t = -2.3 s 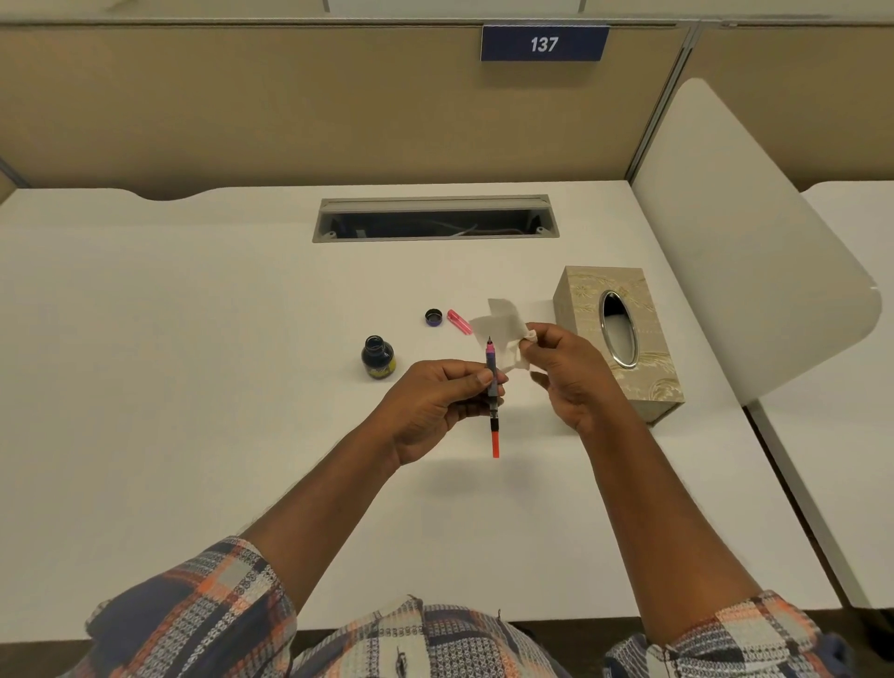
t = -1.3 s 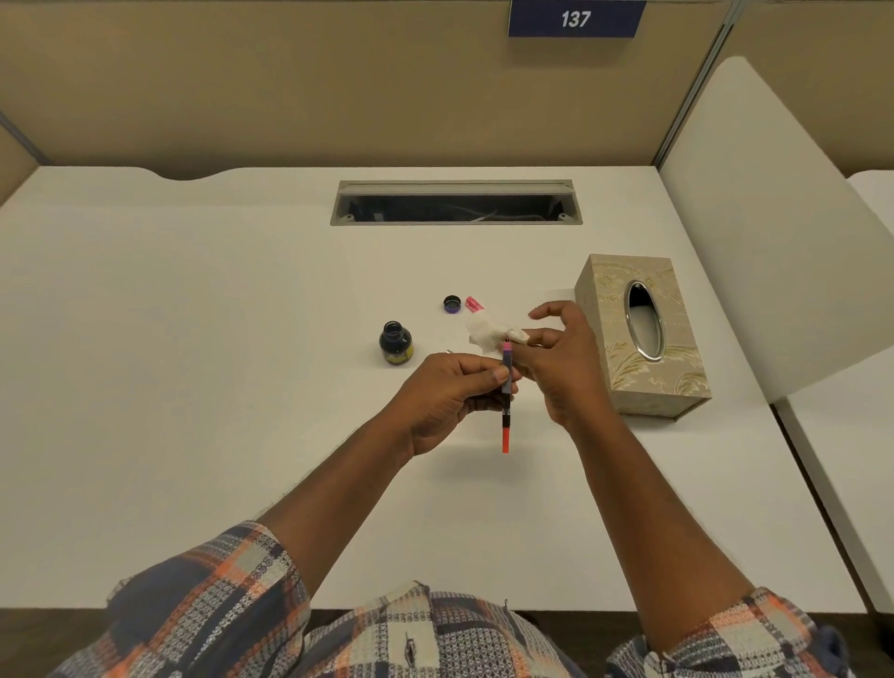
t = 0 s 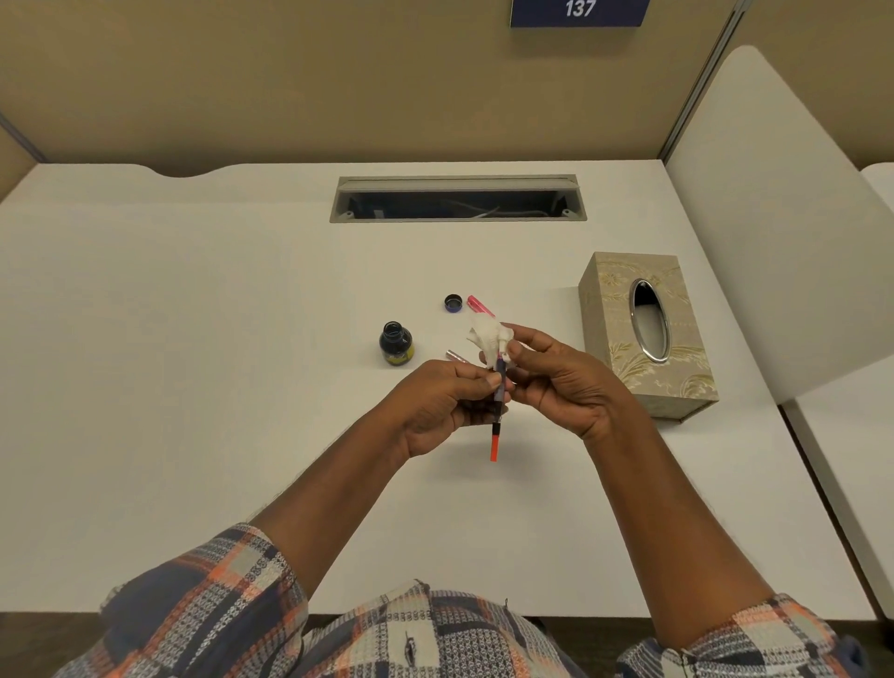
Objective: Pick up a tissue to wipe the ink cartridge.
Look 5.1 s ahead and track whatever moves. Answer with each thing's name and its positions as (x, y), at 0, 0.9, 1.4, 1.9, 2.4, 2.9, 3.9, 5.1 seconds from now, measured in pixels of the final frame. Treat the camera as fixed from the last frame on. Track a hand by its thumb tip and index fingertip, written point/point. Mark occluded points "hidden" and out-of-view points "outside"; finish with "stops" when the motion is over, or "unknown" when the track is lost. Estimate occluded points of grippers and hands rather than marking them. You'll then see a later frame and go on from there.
white tissue: (490, 337) (491, 346) (483, 338) (487, 332) (482, 328) (467, 333) (441, 326) (393, 331)
ink cartridge with pink nib and red end: (499, 403) (496, 407) (486, 405) (484, 405) (477, 404) (470, 411) (440, 376) (404, 358)
left hand: (498, 382)/(510, 392) (493, 389)/(506, 395) (484, 385)/(497, 392) (482, 386)/(495, 393) (474, 382)/(487, 393) (470, 390)/(481, 397) (430, 360)/(443, 344) (392, 343)/(403, 338)
right hand: (507, 350)/(491, 332) (495, 353)/(487, 346) (496, 342)/(477, 335) (499, 343)/(475, 332) (493, 337)/(476, 330) (477, 345)/(476, 337) (442, 340)/(447, 332) (425, 352)/(436, 342)

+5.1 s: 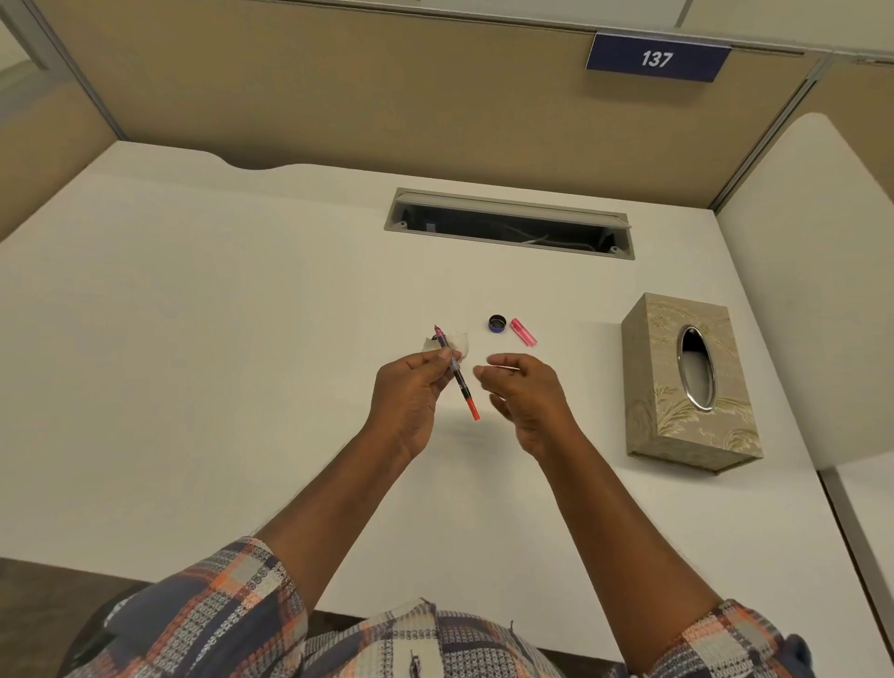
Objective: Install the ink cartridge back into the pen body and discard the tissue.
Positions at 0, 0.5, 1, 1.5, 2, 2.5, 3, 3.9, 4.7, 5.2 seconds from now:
white tissue: (450, 344) (441, 328) (423, 310) (414, 299) (413, 301) (406, 304) (421, 309) (420, 312) stops
ink cartridge with pink nib and red end: (457, 372) (452, 355) (441, 333) (441, 318) (438, 319) (432, 321) (433, 315) (429, 310) stops
silver pen barrel: (509, 383) (509, 383) (513, 378) (496, 368) (499, 368) (496, 374) (477, 359) (464, 354) (465, 356) (456, 349)
left hand: (448, 356)/(458, 352) (442, 339)/(448, 337) (429, 317)/(435, 312) (428, 303)/(433, 299) (426, 306)/(431, 302) (421, 311)/(425, 305) (432, 318)/(441, 313) stops
right hand: (477, 369)/(487, 360) (510, 410)/(533, 389) (524, 392)/(516, 391) (511, 389)/(510, 378) (509, 387)/(510, 373) (509, 392)/(508, 378) (495, 375)/(492, 365) (498, 350)/(468, 367) (481, 365)/(485, 374) (481, 364)/(475, 380)

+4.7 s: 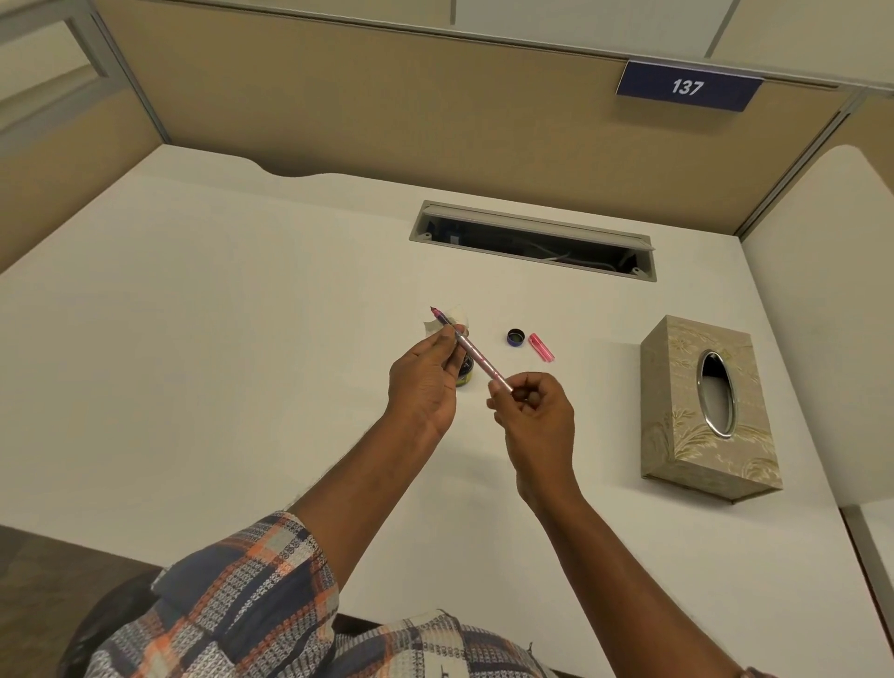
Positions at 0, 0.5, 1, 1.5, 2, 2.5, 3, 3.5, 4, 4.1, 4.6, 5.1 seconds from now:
white tissue: (441, 324) (439, 324) (436, 326) (438, 329) (442, 329) (453, 344) (424, 349) (408, 353) (411, 355) (411, 358) (400, 365) (397, 368)
ink cartridge with pink nib and red end: (448, 324) (446, 321) (445, 322) (447, 326) (449, 327) (464, 339) (507, 352) (514, 373) (508, 377) stops
silver pen barrel: (487, 366) (480, 359) (482, 366) (481, 371) (480, 370) (481, 379) (515, 382) (527, 400) stops
left hand: (453, 332)/(461, 327) (453, 331)/(460, 327) (450, 332)/(459, 327) (451, 337)/(459, 331) (454, 342)/(463, 338) (466, 357)/(469, 353) (442, 369)/(439, 360) (424, 366)/(423, 362) (424, 367)/(424, 367) (424, 372)/(424, 369) (414, 379)/(414, 376) (414, 381)/(412, 378)
right hand: (501, 376)/(504, 385) (500, 375)/(494, 391) (490, 380)/(497, 386) (481, 388)/(499, 386) (500, 380)/(482, 408) (485, 395)/(487, 394) (522, 401)/(519, 405) (532, 413)/(527, 429) (534, 418)/(527, 424) (534, 417)/(528, 424) (529, 418)/(529, 421) (527, 417)/(531, 416)

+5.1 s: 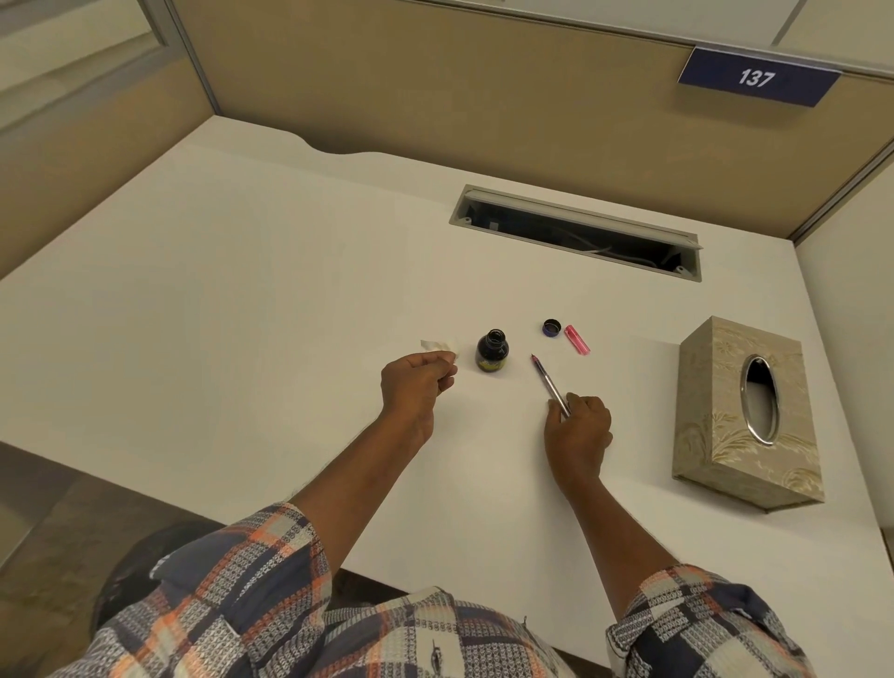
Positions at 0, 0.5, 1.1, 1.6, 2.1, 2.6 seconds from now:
white tissue: (437, 347) (441, 348) (387, 400) (161, 449) (40, 582) (25, 600)
left hand: (452, 361)/(451, 358) (455, 361)/(455, 361) (378, 410)/(391, 417) (156, 453)/(134, 464) (28, 587)/(36, 590) (10, 603)/(31, 607)
right hand: (559, 407)/(562, 407) (545, 396)/(557, 385) (407, 403)/(384, 404) (176, 446)/(169, 445) (28, 517)/(41, 504) outside/(1, 509)

